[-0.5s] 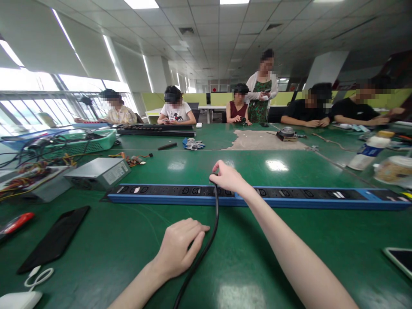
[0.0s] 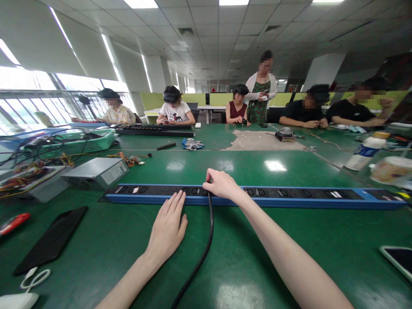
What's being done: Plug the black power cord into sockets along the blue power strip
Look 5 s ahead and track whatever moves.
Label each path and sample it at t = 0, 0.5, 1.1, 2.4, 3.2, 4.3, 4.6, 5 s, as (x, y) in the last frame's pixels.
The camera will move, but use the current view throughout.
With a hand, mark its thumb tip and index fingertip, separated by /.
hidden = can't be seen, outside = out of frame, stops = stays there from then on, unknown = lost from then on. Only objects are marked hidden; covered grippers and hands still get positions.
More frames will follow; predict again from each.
black power cord: (209, 243) (203, 246) (202, 245) (246, 258) (307, 254) (306, 250) (345, 255) (326, 252)
right hand: (206, 184)/(209, 182) (202, 189)/(203, 183) (203, 187)/(206, 183) (238, 188)/(240, 188) (287, 183)/(289, 180) (284, 177)/(285, 175) (314, 175)/(310, 176) (318, 194)/(307, 185)

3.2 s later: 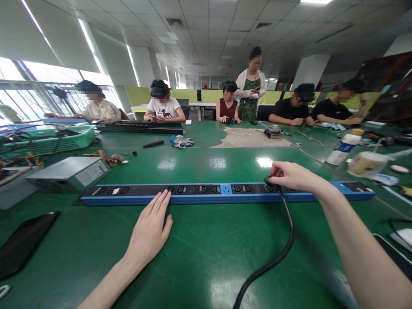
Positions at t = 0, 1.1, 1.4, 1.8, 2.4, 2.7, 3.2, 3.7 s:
black power cord: (288, 247) (286, 244) (321, 246) (305, 243) (287, 214) (265, 220) (261, 225) (268, 226)
right hand: (270, 179)/(273, 176) (268, 173)/(269, 171) (295, 171)/(292, 171) (299, 188)/(289, 181) (289, 153)/(296, 160) (283, 174)/(295, 180) (275, 178)/(283, 179) (275, 177)/(283, 180)

